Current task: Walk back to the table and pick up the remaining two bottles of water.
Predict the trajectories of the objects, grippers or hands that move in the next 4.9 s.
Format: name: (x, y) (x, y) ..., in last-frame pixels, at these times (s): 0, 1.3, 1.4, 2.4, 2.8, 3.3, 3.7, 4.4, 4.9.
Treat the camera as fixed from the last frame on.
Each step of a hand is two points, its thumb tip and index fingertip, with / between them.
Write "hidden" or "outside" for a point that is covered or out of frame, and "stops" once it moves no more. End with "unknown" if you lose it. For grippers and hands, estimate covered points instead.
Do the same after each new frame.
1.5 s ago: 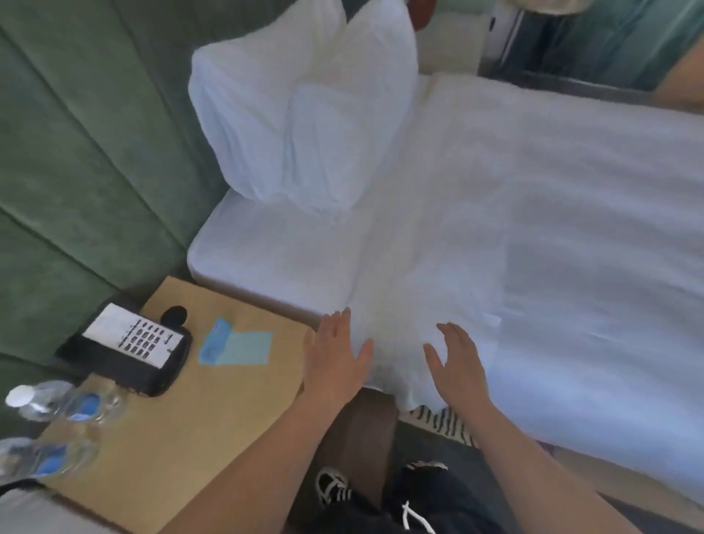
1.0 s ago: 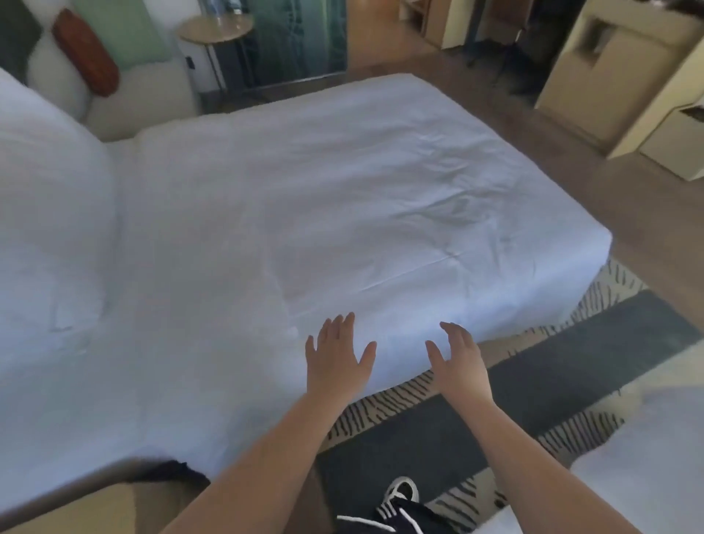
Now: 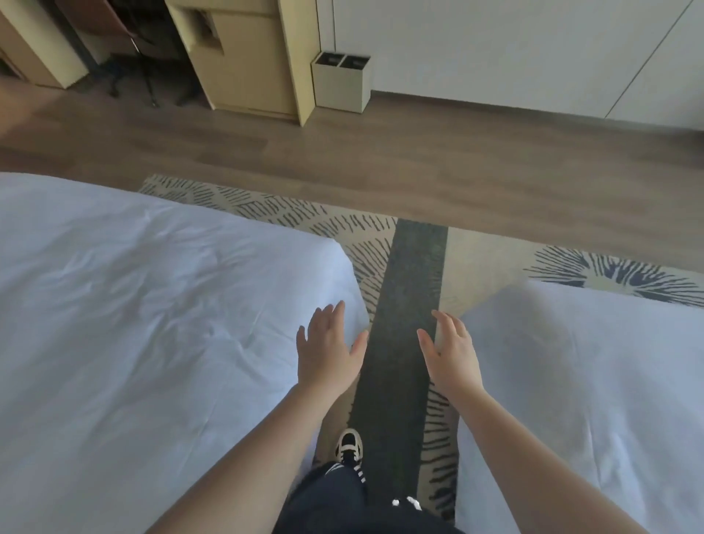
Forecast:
left hand: (365, 331)/(341, 300) (341, 92)/(322, 92) (323, 81)/(303, 83) (207, 10)/(192, 16) outside/(158, 2) outside outside outside outside
right hand: (420, 328)/(434, 308) (381, 88)/(382, 85) (362, 78)/(362, 77) (233, 8)/(234, 10) outside outside outside outside outside

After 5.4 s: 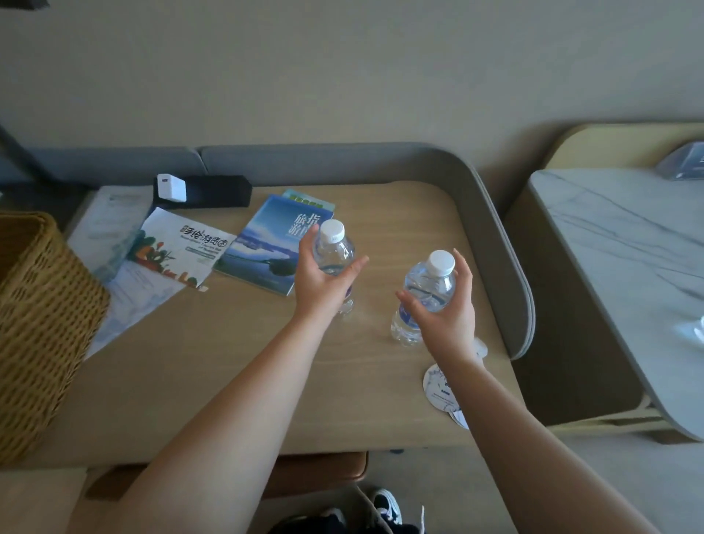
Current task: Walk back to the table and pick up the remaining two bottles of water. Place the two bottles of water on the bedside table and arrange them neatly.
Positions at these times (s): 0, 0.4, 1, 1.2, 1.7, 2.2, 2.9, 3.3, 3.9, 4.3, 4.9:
clear water bottle with blue label: (334, 264) (339, 272) (443, 285) (543, 363) outside outside hidden hidden hidden hidden hidden
clear water bottle with blue label: (425, 295) (418, 293) (542, 329) (665, 430) outside hidden hidden hidden hidden hidden hidden
left hand: (366, 258)/(321, 229) (368, 272)/(336, 249) (489, 302)/(455, 257) (620, 388)/(585, 325) outside unknown
right hand: (396, 292)/(447, 253) (391, 285)/(434, 259) (527, 309)/(590, 304) (659, 402)/outside outside unknown

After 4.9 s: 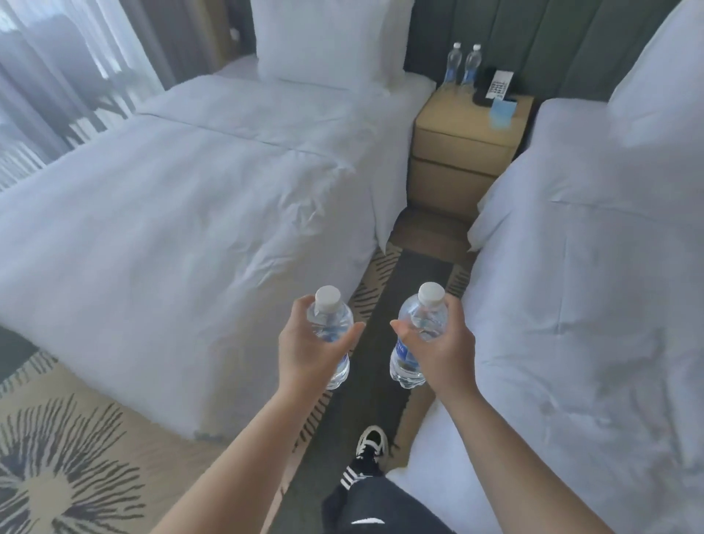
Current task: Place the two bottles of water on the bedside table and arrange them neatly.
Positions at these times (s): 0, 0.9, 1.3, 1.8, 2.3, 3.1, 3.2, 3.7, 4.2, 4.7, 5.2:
clear water bottle with blue label: (331, 335) (419, 110) (432, 82) (457, 59) (452, 68) (453, 79) stops
clear water bottle with blue label: (419, 335) (469, 124) (478, 87) (496, 55) (482, 69) (473, 79) stops
left hand: (362, 326)/(326, 300) (438, 92)/(422, 82) (449, 63)/(435, 58) (475, 40)/(460, 39) (466, 58)/(456, 53) (463, 72)/(455, 64) (462, 72)/(455, 64) (450, 50)/(445, 47) (457, 59)/(458, 54) (467, 50)/(457, 49) (466, 55)/(460, 51)
right hand: (394, 322)/(427, 295) (456, 105)/(481, 94) (468, 69)/(488, 64) (490, 36)/(503, 38) (475, 57)/(487, 53) (464, 71)/(478, 68) (463, 71)/(477, 67) (486, 52)/(492, 51) (473, 60)/(473, 51) (475, 55)/(482, 49) (475, 59)/(479, 49)

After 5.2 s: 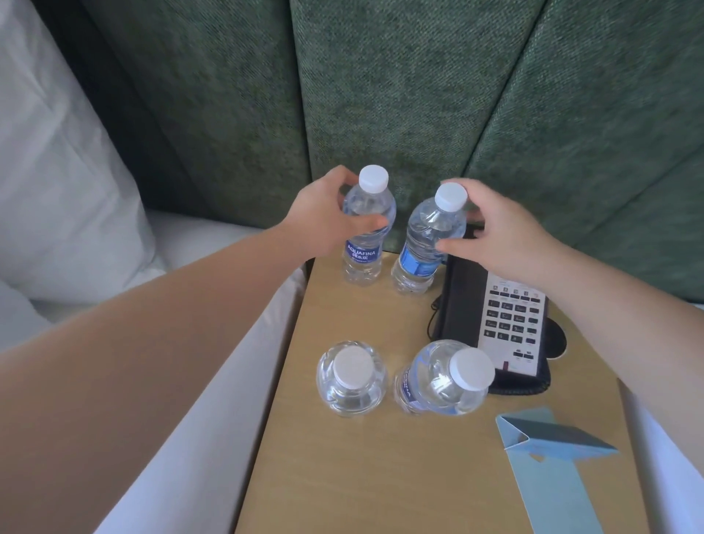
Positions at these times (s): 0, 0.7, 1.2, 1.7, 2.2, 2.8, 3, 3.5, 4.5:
clear water bottle with blue label: (352, 378) (352, 378) (352, 378) (352, 378) (352, 378) (365, 315) (367, 285) (367, 271) (375, 266)
clear water bottle with blue label: (444, 379) (444, 379) (444, 379) (444, 379) (444, 379) (429, 342) (425, 311) (429, 277) (434, 275)
clear water bottle with blue label: (366, 225) (366, 226) (372, 226) (385, 217) (382, 227) stops
clear water bottle with blue label: (429, 240) (428, 235) (429, 235) (435, 225) (437, 238) stops
left hand: (387, 218)/(361, 189) (385, 221)/(359, 196) (391, 221)/(366, 193) (404, 207)/(375, 184) (352, 256)/(349, 237) (379, 333)/(375, 275) (385, 295)/(378, 242) (395, 275)/(361, 220) (392, 264)/(363, 233)
right hand: (431, 245)/(437, 190) (424, 228)/(444, 187) (422, 231)/(445, 205) (421, 215)/(456, 195) (497, 301)/(478, 251) (432, 363)/(436, 313) (427, 322)/(432, 273) (413, 283)/(447, 231) (437, 282)/(458, 242)

